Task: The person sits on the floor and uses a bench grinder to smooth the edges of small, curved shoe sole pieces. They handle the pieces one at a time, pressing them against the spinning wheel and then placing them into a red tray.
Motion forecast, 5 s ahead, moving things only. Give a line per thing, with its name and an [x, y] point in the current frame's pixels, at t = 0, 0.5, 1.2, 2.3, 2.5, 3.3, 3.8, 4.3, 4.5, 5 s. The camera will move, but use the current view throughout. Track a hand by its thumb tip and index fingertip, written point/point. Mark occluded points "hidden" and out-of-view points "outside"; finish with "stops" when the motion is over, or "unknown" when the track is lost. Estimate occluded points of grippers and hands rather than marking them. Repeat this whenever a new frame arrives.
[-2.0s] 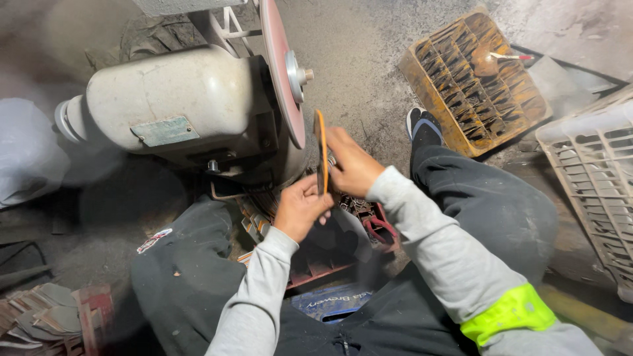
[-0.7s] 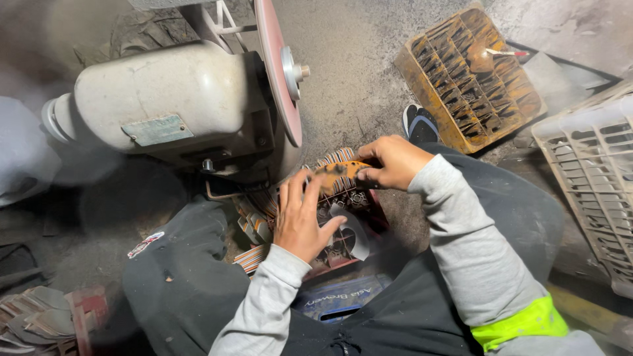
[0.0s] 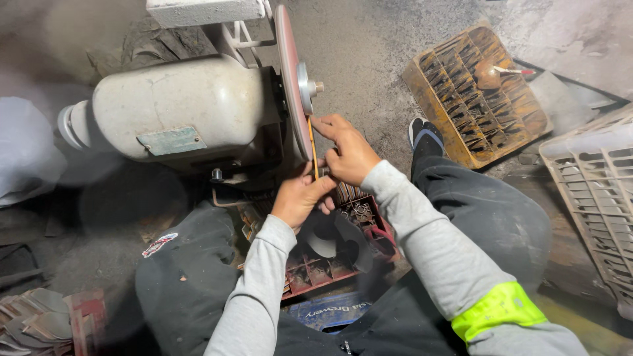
orange and black curved sole piece: [314, 148] [312, 164] [311, 155] [312, 156] [319, 194] [313, 154] [324, 190] [310, 148] [307, 143] [327, 178]
left hand: [331, 181]/[331, 164] [334, 212]/[330, 190] [332, 199]/[327, 181] [336, 212]/[327, 182] [341, 237]/[326, 198] [330, 196]/[328, 171] [334, 235]/[327, 208] [323, 188]/[322, 168] [318, 190]/[321, 167] [326, 228]/[318, 195]
right hand: [333, 151]/[311, 120] [334, 179]/[311, 146] [322, 155]/[305, 128] [323, 169]/[306, 135] [337, 199]/[315, 163] [327, 160]/[311, 129] [353, 199]/[326, 177] [324, 151]/[305, 120] [321, 154]/[304, 118] [337, 194]/[320, 180]

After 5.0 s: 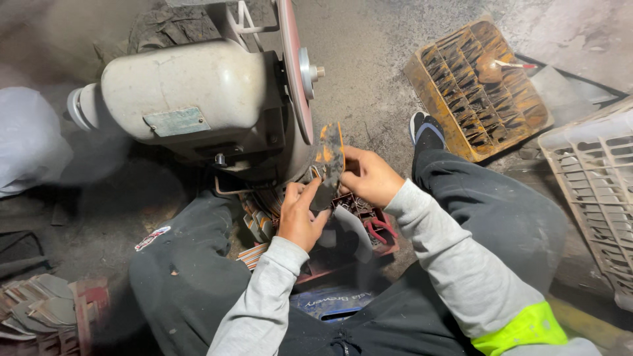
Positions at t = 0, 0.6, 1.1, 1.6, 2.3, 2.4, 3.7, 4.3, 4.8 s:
orange and black curved sole piece: [329, 163] [309, 127] [326, 158] [329, 171] [313, 139] [313, 142] [316, 165] [315, 144] [316, 165]
left hand: [328, 214]/[320, 182] [320, 155]/[320, 150] [341, 211]/[330, 187] [341, 209]/[315, 159] [324, 179]/[330, 164] [326, 186]/[332, 170] [312, 206]/[294, 167] [329, 186]/[331, 164] [316, 208]/[298, 170]
right hand: [339, 179]/[323, 165] [325, 133]/[309, 99] [340, 196]/[323, 158] [352, 151]/[343, 137] [332, 150]/[312, 117] [333, 156]/[313, 124] [361, 165]/[337, 151] [334, 147]/[311, 115] [354, 158]/[331, 143]

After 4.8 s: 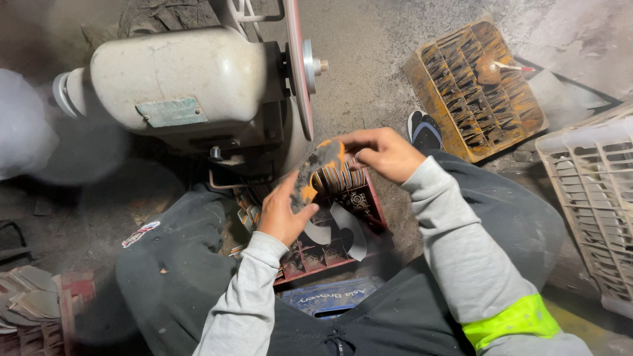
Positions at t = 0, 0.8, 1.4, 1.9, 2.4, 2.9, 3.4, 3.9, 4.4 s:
orange and black curved sole piece: [316, 164] [350, 221] [336, 207] [328, 163] [315, 136] [323, 178] [327, 165] [314, 137] [331, 177]
left hand: [315, 208]/[298, 169] [308, 210]/[296, 172] [313, 217]/[304, 188] [333, 209]/[322, 180] [327, 180]/[329, 160] [311, 220]/[308, 192] [321, 210]/[315, 181] [325, 185]/[327, 159] [321, 218]/[317, 188]
right hand: [355, 158]/[332, 142] [362, 222]/[365, 217] [355, 213]/[354, 210] [338, 182]/[338, 172] [331, 138]/[318, 104] [356, 177]/[331, 156] [345, 169]/[328, 141] [328, 143]/[315, 108] [347, 204]/[336, 175]

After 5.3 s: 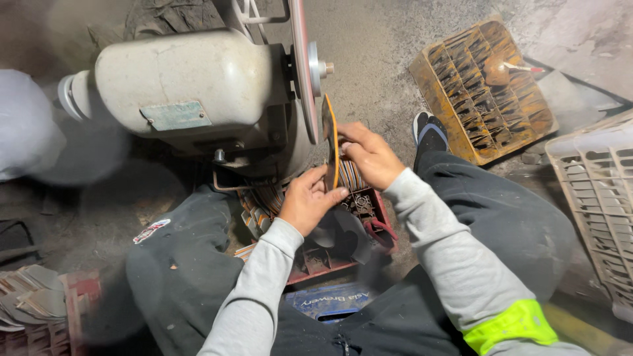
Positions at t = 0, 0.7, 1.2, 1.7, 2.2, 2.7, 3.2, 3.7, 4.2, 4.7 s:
orange and black curved sole piece: [331, 141] [320, 145] [343, 187] [347, 196] [352, 209] [358, 225] stops
grey curved sole piece: [321, 233] [321, 233] [321, 233] [311, 211] [313, 206] [346, 168] [322, 138] [335, 161] [320, 142] [322, 140]
left hand: [345, 194]/[338, 169] [335, 196]/[336, 176] [335, 233]/[324, 207] [318, 221]/[306, 202] [313, 220]/[303, 189] [341, 214]/[345, 198] [331, 178]/[328, 160] [333, 207]/[322, 178] [330, 188]/[330, 170] [330, 177]/[334, 168]
right hand: [345, 146]/[331, 129] [338, 173]/[317, 128] [349, 188]/[354, 182] [332, 224]/[330, 217] [334, 211]/[333, 200] [362, 153]/[358, 126] [341, 145]/[324, 109] [358, 163]/[339, 142] [339, 150]/[323, 114] [338, 149]/[322, 108]

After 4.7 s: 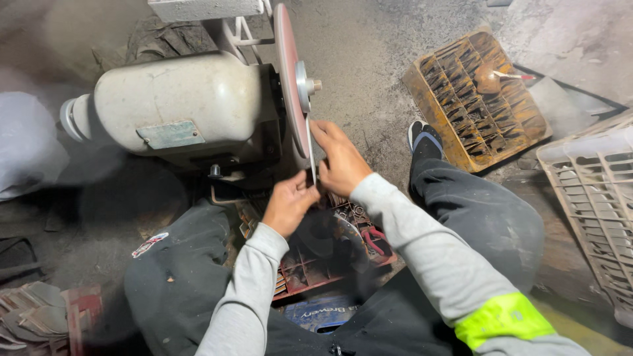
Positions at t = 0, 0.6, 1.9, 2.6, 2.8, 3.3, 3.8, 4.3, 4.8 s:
grey curved sole piece: [312, 153] [312, 170] [330, 185] [308, 145] [313, 169] [336, 190] [311, 151] [309, 157] [319, 168]
left hand: [321, 189]/[325, 180] [326, 218]/[327, 199] [323, 223]/[307, 195] [313, 175]/[315, 173] [323, 218]/[324, 211] [335, 233]/[315, 187] [329, 185]/[329, 170] [330, 199]/[331, 181] [335, 213]/[327, 181]
right hand: [328, 161]/[311, 122] [334, 185]/[313, 147] [358, 195]/[333, 171] [322, 149]/[307, 112] [329, 196]/[315, 146] [358, 189]/[352, 169] [331, 158]/[309, 127] [330, 168]/[308, 139] [336, 166]/[319, 141]

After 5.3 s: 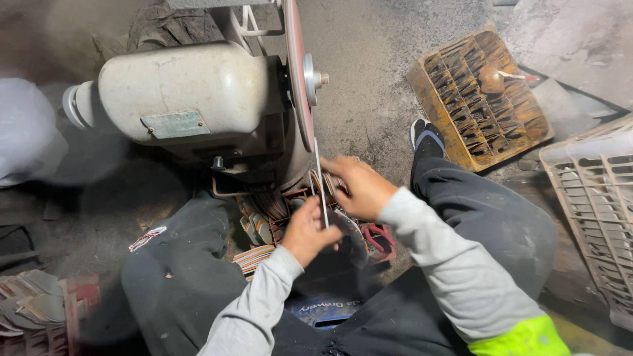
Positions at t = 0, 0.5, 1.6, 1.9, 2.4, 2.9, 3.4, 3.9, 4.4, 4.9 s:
grey curved sole piece: [321, 183] [321, 166] [320, 154] [317, 151] [325, 175] [348, 160] [322, 144] [316, 149] [329, 204] [346, 218]
left hand: [340, 231]/[333, 197] [337, 218]/[329, 182] [337, 201]/[334, 175] [334, 188]/[333, 167] [316, 218]/[302, 174] [342, 216]/[314, 185] [331, 182]/[337, 169] [324, 187]/[329, 178] [322, 223]/[316, 190] [302, 202]/[291, 182]
right hand: [338, 188]/[320, 158] [333, 170]/[321, 149] [334, 166]/[317, 139] [331, 155]/[311, 123] [364, 164]/[345, 148] [355, 176]/[361, 164] [339, 156]/[323, 125] [334, 162]/[313, 124] [356, 196]/[340, 172] [356, 220]/[354, 208]

